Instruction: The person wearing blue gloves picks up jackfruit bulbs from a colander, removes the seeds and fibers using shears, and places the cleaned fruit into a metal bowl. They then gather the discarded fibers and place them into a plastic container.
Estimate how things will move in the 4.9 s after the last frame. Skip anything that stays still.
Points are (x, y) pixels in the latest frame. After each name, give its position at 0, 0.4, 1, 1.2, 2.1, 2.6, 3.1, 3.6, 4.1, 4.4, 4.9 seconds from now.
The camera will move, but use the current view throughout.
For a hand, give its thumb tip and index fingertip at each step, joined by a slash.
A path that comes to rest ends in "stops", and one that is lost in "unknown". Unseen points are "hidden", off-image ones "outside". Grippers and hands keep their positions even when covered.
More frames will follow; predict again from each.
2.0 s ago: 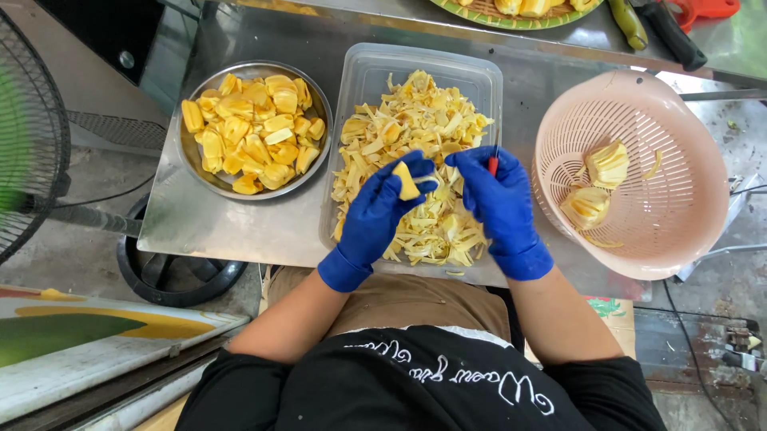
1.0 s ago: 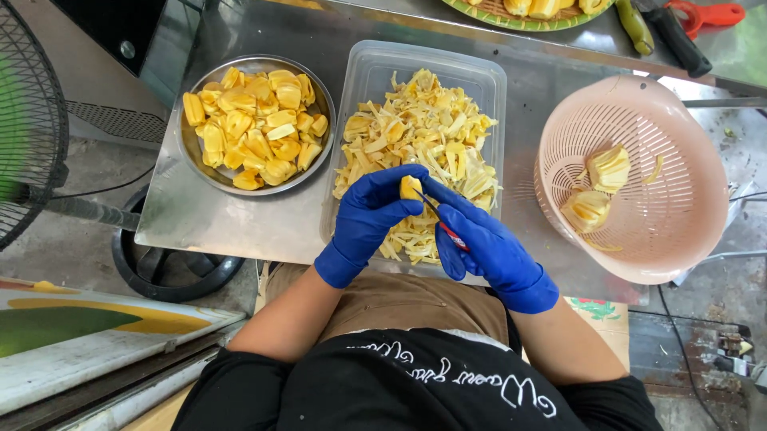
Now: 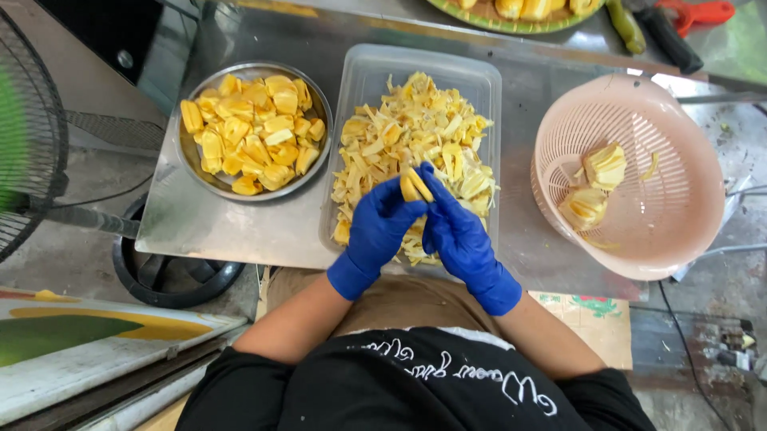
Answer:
small red-handled knife: hidden hidden hidden (436, 200) (423, 192) (432, 174) (426, 196) (405, 198) (412, 195) (397, 199) (470, 131)
yellow jackfruit bulb: (415, 186) (423, 187) (411, 189) (413, 199) (407, 196) (401, 198) (400, 200) (390, 202) (388, 195) (385, 195) (301, 166)
left hand: (419, 202)/(414, 174) (410, 205)/(426, 170) (413, 197)/(413, 184) (414, 208)/(404, 190) (407, 201)/(404, 203) (400, 204)/(403, 213) (396, 207)/(393, 216) (390, 207)/(389, 217) (388, 199)/(390, 208) (385, 201)/(385, 211) (292, 170)/(296, 161)
right hand: (435, 213)/(428, 177) (445, 204)/(434, 175) (433, 208)/(427, 175) (416, 224)/(423, 179) (412, 210)/(420, 193) (424, 199)/(418, 192) (402, 220)/(413, 202) (405, 214)/(410, 206) (396, 216)/(408, 201) (399, 212)/(412, 207) (443, 145)/(451, 143)

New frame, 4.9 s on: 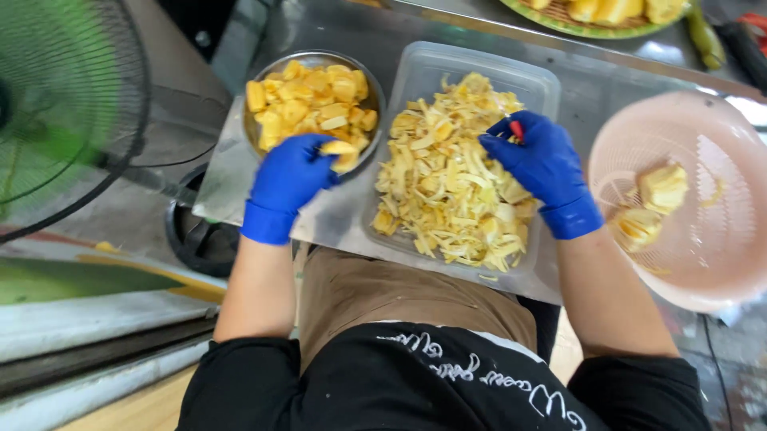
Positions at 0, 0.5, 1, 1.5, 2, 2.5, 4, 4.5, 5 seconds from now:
small red-handled knife: (515, 128) (510, 119) (510, 223) (545, 215) (486, 224) hidden hidden hidden hidden
pale jackfruit bulb with fibers: hidden hidden (494, 216) (493, 224) (466, 210) (465, 213) (463, 190) (435, 164) (439, 200)
left hand: (332, 155)/(336, 147) (272, 168)/(258, 145) (330, 150)/(326, 127) (486, 222)/(503, 206) (465, 223)/(475, 189) (468, 234)/(471, 194) (454, 199)/(458, 169) (416, 158)/(443, 134) (450, 221)/(435, 180)
right hand: (486, 140)/(494, 140) (481, 138)/(495, 103) (487, 230)/(498, 198) (516, 220)/(507, 194) (499, 235)/(498, 183) (492, 235)/(489, 200) (498, 206)/(487, 177) (505, 152)/(505, 127) (476, 214)/(458, 180)

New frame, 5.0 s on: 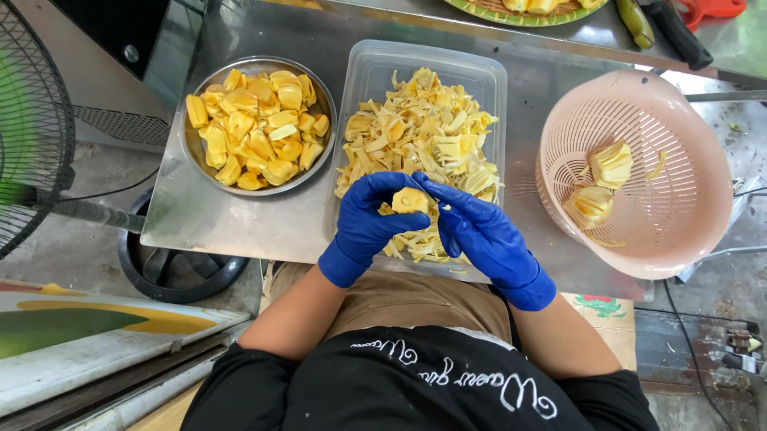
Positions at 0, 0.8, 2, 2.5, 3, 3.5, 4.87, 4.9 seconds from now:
small red-handled knife: hidden hidden (468, 187) (471, 202) (443, 208) (483, 172) (519, 141) (503, 152)
pale jackfruit bulb with fibers: (410, 202) (406, 206) (383, 164) (383, 169) (403, 191) (398, 193) (426, 187) (430, 190)
left hand: (422, 222)/(405, 183) (427, 232)/(402, 191) (363, 158)/(388, 129) (370, 158)/(413, 141) (383, 173)/(423, 178) (378, 169)/(417, 194) (457, 199)/(430, 173) (462, 201)/(435, 174)
right hand: (445, 214)/(426, 182) (441, 224)/(422, 191) (451, 198)/(446, 153) (436, 201)/(441, 166) (428, 212)/(421, 191) (448, 178)/(455, 167) (477, 151)/(470, 133) (471, 162)/(460, 142)

